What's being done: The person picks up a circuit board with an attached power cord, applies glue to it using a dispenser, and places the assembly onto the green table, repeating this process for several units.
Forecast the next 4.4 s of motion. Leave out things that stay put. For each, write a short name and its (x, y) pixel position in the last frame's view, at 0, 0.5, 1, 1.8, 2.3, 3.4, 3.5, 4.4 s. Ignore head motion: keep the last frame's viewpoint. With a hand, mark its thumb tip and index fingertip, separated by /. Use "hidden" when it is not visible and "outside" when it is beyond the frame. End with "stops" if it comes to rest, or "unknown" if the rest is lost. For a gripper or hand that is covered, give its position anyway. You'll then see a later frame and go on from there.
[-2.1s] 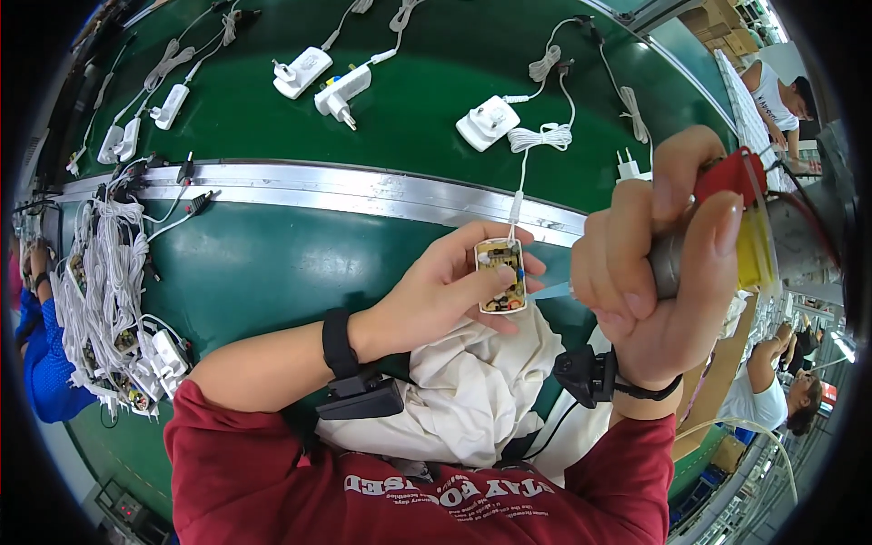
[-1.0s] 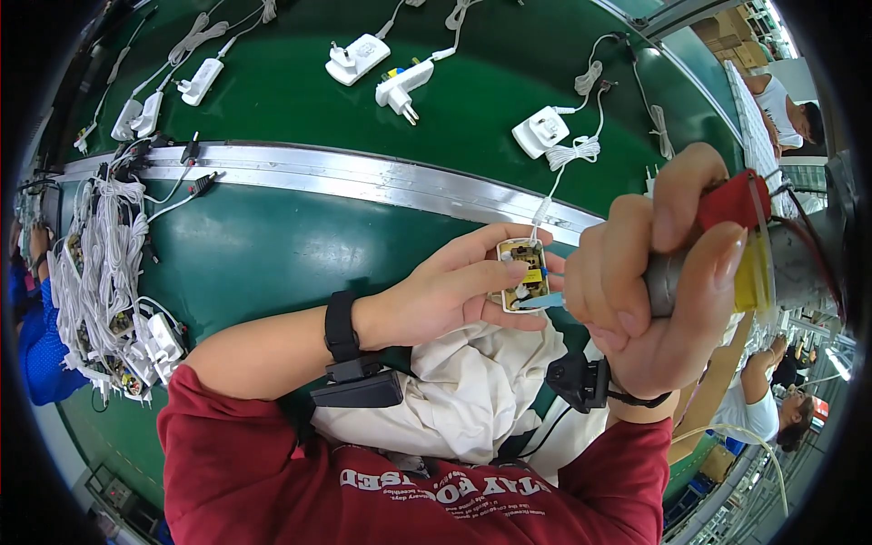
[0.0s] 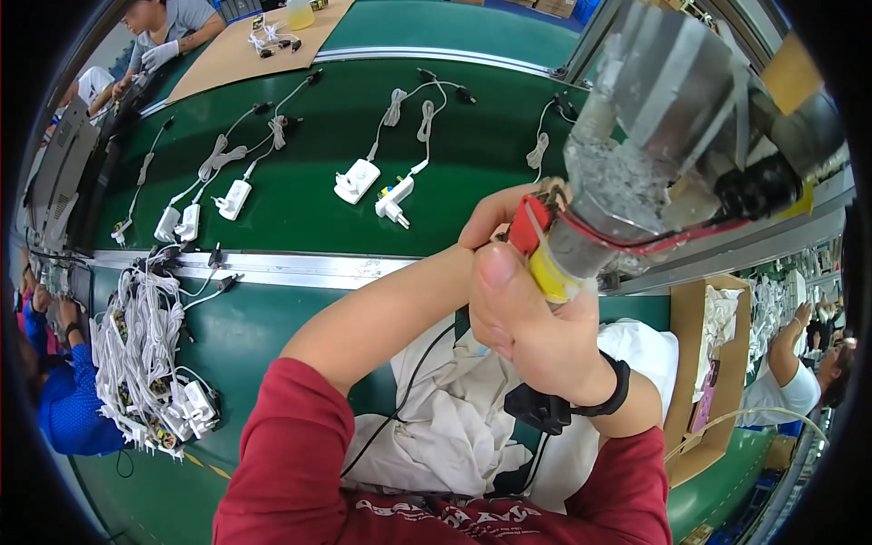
glue dispenser with blue nozzle: (565, 253) (547, 277) (660, 217) (637, 221) (627, 239) (590, 236) (591, 236) (568, 216)
white corded adapter with circuit board: (387, 190) (398, 174) (537, 314) (532, 317) (519, 300) (506, 295) (509, 287) hidden
white corded adapter with circuit board: (394, 198) (394, 198) (394, 198) (394, 198) (394, 198) (394, 198) (394, 198) (462, 205)
left hand: (563, 220)/(563, 211) (402, 181)/(385, 172) (546, 311)/(551, 290) (539, 319)/(549, 291) (521, 296)/(535, 275) (505, 286)/(527, 266) (512, 274)/(531, 254) (474, 214)/(463, 207)
right hand: (512, 259)/(500, 245) (455, 265)/(445, 255) (620, 203)/(608, 205) (618, 191)/(593, 210) (606, 208)/(582, 230) (565, 213)/(533, 209) (564, 214)/(531, 210) (525, 193)/(505, 196)

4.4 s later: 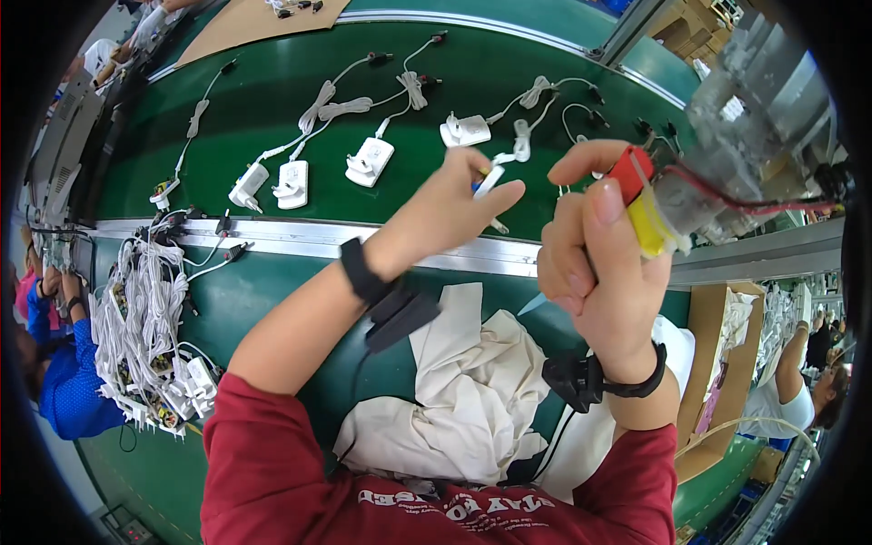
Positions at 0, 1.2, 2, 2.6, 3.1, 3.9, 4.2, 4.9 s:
glue dispenser with blue nozzle: (654, 218) (624, 197) (551, 232) (473, 234) (398, 292) (436, 383) (454, 369) (222, 388)
white corded adapter with circuit board: (486, 180) (468, 319) (429, 299) (407, 303) (403, 132) hidden hidden hidden
bunch of white corded adapters: (296, 178) (296, 178) (296, 178) (296, 178) (296, 178) (296, 178) (296, 178) (310, 144)
left hand: (502, 192)/(487, 182) (488, 332)/(503, 297) (450, 297)/(470, 274) (420, 287)/(461, 277) (487, 201)/(521, 161) (431, 151)/(398, 143) (399, 155)/(388, 127) (439, 93)/(387, 75)
right hand: (602, 177)/(561, 176) (585, 136)/(543, 171) (510, 172)/(481, 204) (426, 199)/(420, 207) (278, 241)/(326, 219) (176, 300)/(265, 243) (128, 291)/(255, 241) (119, 284)/(181, 277)

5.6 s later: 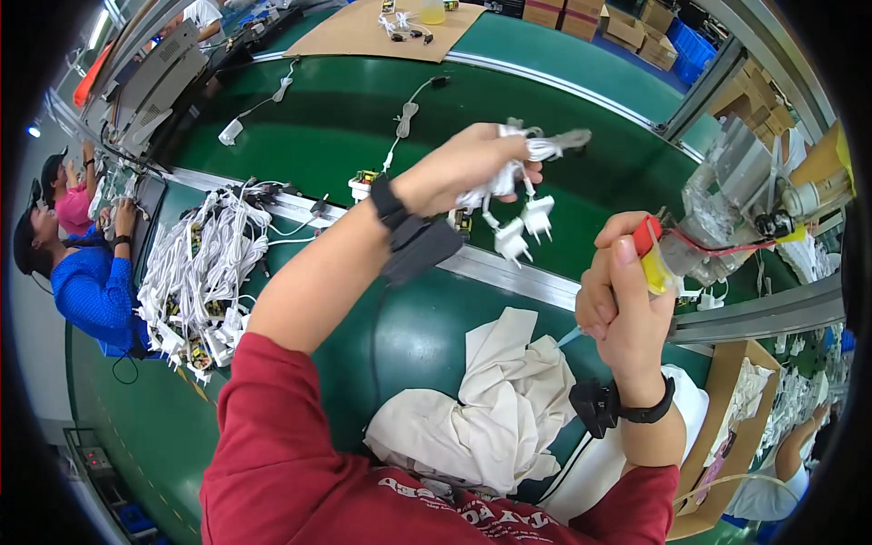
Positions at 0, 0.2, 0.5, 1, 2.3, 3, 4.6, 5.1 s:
glue dispenser with blue nozzle: (665, 262) (652, 273) (619, 281) (581, 315) (614, 204) (591, 198) (559, 217) (589, 218)
bunch of white corded adapters: (507, 193) (402, 194) (154, 301) (186, 319) hidden hidden hidden hidden
white corded adapter with circuit board: (364, 184) (364, 184) (364, 184) (364, 184) (531, 298) hidden hidden (532, 207)
left hand: (531, 150)/(534, 159) (384, 136)/(412, 129) (98, 276)/(117, 224) (165, 255)/(145, 240) (532, 295)/(546, 273) unknown
right hand: (627, 234)/(607, 239) (611, 242)/(593, 249) (576, 252)/(559, 258) (540, 278)/(522, 283) (591, 179)/(574, 189) (581, 178)/(567, 192) (555, 198)/(540, 212) (576, 194)/(552, 198)

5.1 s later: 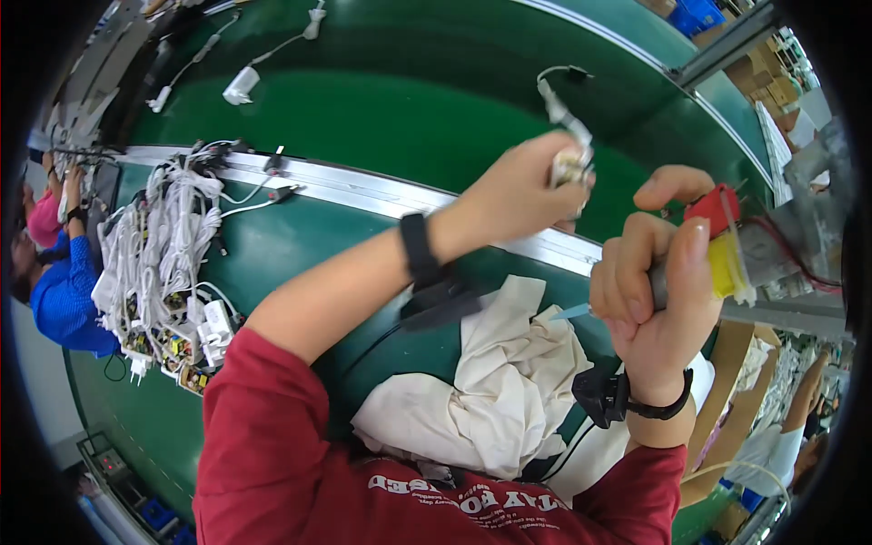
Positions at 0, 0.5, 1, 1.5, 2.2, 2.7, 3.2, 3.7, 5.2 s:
glue dispenser with blue nozzle: (726, 263) (783, 322) (796, 339) (787, 255) (708, 210) (704, 229) (691, 233) (668, 246) outside
white corded adapter with circuit board: (570, 174) (607, 176) stops
white corded adapter with circuit board: (241, 86) (241, 86) (267, 64) (531, 242) (552, 302) (538, 283) (539, 282) (546, 289) hidden
left hand: (593, 189)/(594, 175) (508, 94)/(480, 67) (278, 57)/(259, 56) (563, 234)/(566, 217) (568, 305)/(584, 270) (551, 276)/(567, 251) (544, 273)/(563, 248) (541, 274)/(566, 252) (138, 401)/(125, 395)
right hand: (716, 213)/(648, 192) (764, 268)/(707, 244) (777, 286)/(724, 260) (763, 201)/(721, 197) (685, 159)/(663, 191) (689, 187)/(645, 193) (679, 189)/(636, 203) (646, 216)/(615, 221) outside/(447, 526)

